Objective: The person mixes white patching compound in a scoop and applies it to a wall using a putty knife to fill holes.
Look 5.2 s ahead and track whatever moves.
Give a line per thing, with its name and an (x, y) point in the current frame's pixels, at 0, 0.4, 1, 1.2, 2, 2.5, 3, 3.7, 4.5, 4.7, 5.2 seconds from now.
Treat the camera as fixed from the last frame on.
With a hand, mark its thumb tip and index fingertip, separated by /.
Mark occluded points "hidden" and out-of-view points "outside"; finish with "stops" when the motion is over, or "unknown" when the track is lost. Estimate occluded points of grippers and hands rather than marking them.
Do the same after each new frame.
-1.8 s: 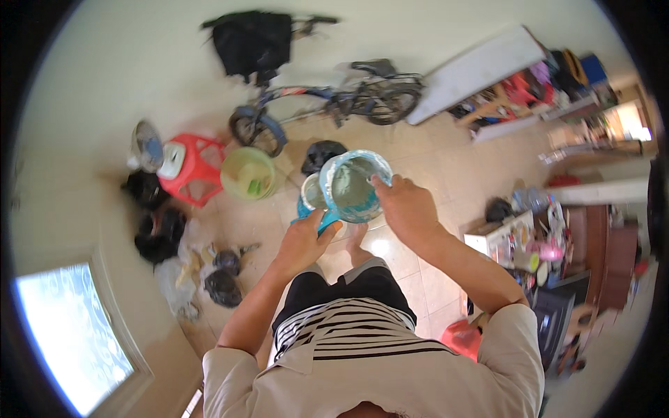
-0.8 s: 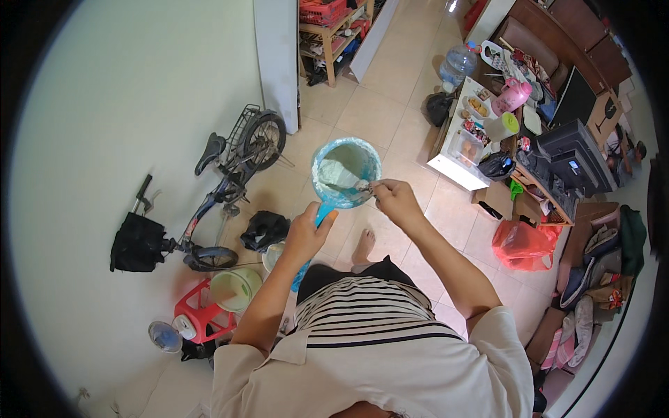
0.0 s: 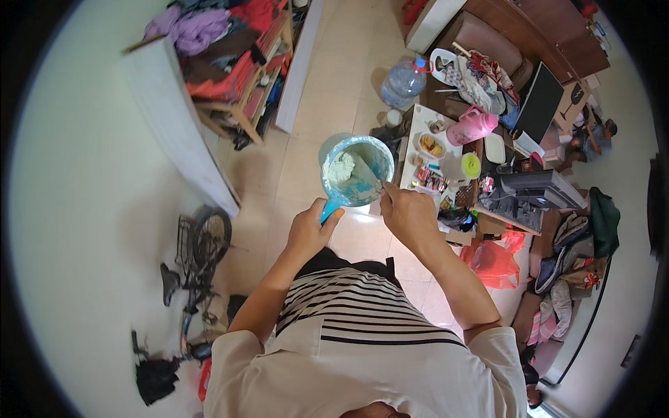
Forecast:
blue plastic scoop of patching compound: (358, 171) (372, 62) outside outside outside outside outside outside outside stops
putty knife with black handle: (376, 183) (380, 74) outside outside outside outside outside outside outside stops
left hand: (341, 213)/(328, 206) (358, 87)/(347, 85) outside outside outside outside outside outside outside stops
right hand: (386, 196)/(387, 189) (395, 73)/(388, 80) outside outside outside outside outside outside outside outside outside

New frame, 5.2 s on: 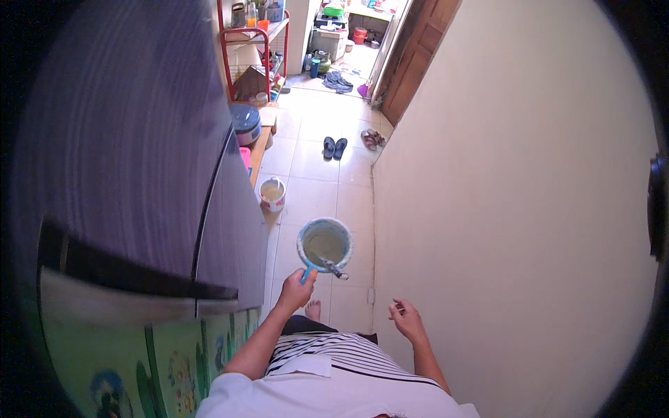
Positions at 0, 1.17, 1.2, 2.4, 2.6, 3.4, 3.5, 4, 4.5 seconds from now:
blue plastic scoop of patching compound: (324, 245) (325, 66) (326, 63) (344, 28) (350, 22) (366, 14) (370, 14) (388, 17) (397, 15)
putty knife with black handle: (330, 268) (328, 62) (329, 60) (347, 21) (351, 15) (369, 10) (372, 9) (390, 13) (400, 8)
left hand: (314, 271)/(309, 283) (322, 71)/(317, 79) (323, 68)/(318, 76) (338, 28)/(335, 32) (344, 21)/(340, 25) (361, 14)/(357, 15) (365, 13)/(361, 15) (382, 16)/(379, 18) (391, 13)/(389, 15)
right hand: (391, 305)/(394, 299) (331, 63)/(335, 61) (331, 60)/(335, 59) (346, 20)/(347, 22) (351, 15)/(352, 16) (369, 9)/(370, 11) (372, 8)/(373, 10) (389, 12)/(390, 14) (400, 7)/(401, 8)

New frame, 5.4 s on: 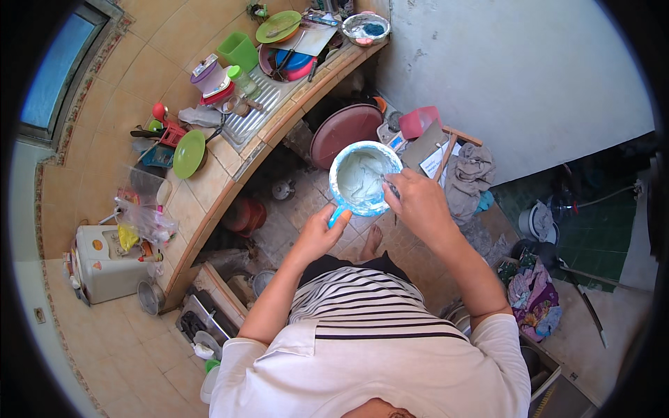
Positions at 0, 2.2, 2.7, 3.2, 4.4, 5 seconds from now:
blue plastic scoop of patching compound: (365, 179) (353, 62) (361, 57) (369, 41) (368, 27) (367, 40)
putty knife with black handle: (386, 185) (358, 56) (377, 58) (392, 55) outside outside
left hand: (349, 214)/(340, 223) (338, 82)/(331, 96) (347, 76)/(339, 88) (355, 57)/(349, 71) (354, 45)/(353, 54) (352, 58)/(352, 67)
right hand: (386, 189)/(389, 181) (362, 58)/(369, 58) (389, 60)/(390, 62) (413, 64)/(403, 68) outside outside

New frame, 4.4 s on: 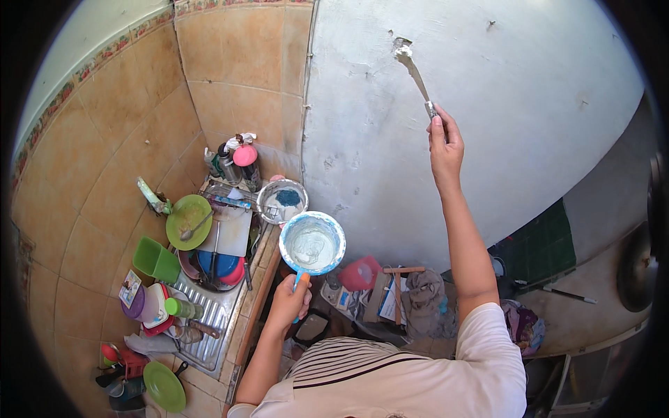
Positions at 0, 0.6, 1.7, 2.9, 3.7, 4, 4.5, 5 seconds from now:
blue plastic scoop of patching compound: (311, 243) (310, 253) (318, 256) stops
putty knife with black handle: (420, 86) (422, 72) (427, 76) (412, 73) (407, 62) (415, 71) (408, 83) (420, 59)
left hand: (307, 277)/(309, 286) (306, 286)/(309, 294) (314, 287)/(315, 294) stops
right hand: (436, 120)/(432, 110) (434, 99)/(434, 83) (440, 103)/(440, 87) (413, 103)/(420, 88) (412, 89)/(417, 74) (419, 97)/(424, 82) (417, 105)/(420, 90) (431, 82)/(433, 68)

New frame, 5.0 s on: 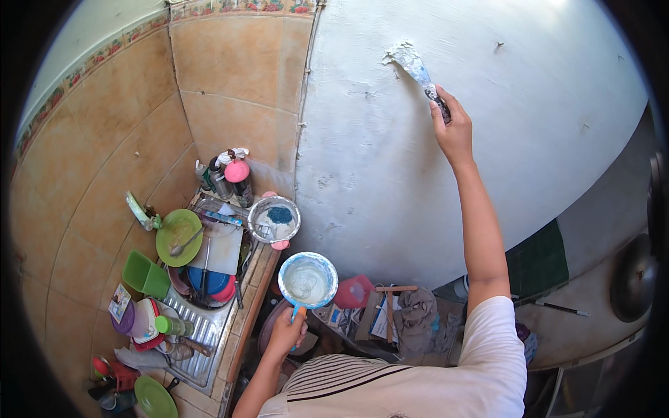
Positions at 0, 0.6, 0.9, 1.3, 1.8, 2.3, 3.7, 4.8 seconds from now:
blue plastic scoop of patching compound: (307, 280) (300, 282) (298, 286) (300, 287) (303, 286) (302, 289) (298, 292) (294, 297)
putty knife with black handle: (423, 80) (410, 84) (417, 93) (417, 107) (419, 104) (418, 99) (399, 95) (394, 127)
left hand: (304, 311)/(305, 318) (298, 313)/(299, 321) (296, 316)/(298, 323) (298, 318)/(299, 325) (300, 317)/(301, 326) (300, 319)/(301, 328) (297, 322)/(299, 330) (294, 329)/(297, 337)
right hand: (434, 105)/(437, 90) (420, 114)/(425, 98) (424, 122)/(429, 107) (423, 135)/(429, 121) (420, 132)/(428, 120) (416, 124)/(425, 113) (401, 125)/(410, 111) (402, 153)/(408, 140)

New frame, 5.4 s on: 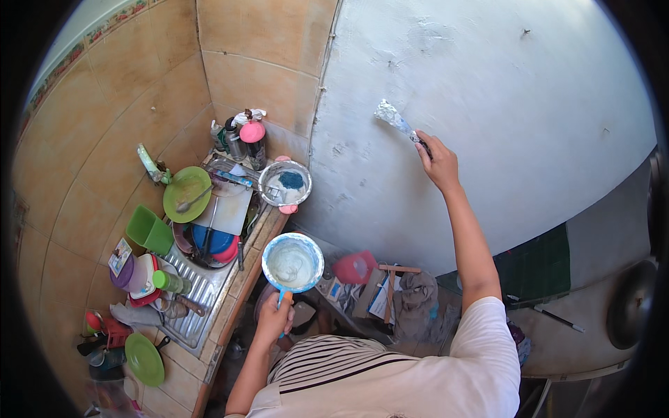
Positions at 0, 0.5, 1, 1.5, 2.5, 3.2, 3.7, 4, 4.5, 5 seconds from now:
putty knife with black handle: (402, 125) (427, 132) (432, 128) (419, 125) (419, 112) (414, 117) (400, 111) (413, 123) (437, 134) (430, 125)
right hand: (419, 145)/(419, 133) (441, 149)/(440, 138) (446, 143)/(445, 133) (436, 138)/(435, 128) (448, 136)/(435, 122) (436, 139)/(429, 120) (425, 133)/(416, 116) (435, 146)/(424, 126) (452, 156)/(446, 139) (448, 146)/(442, 130)

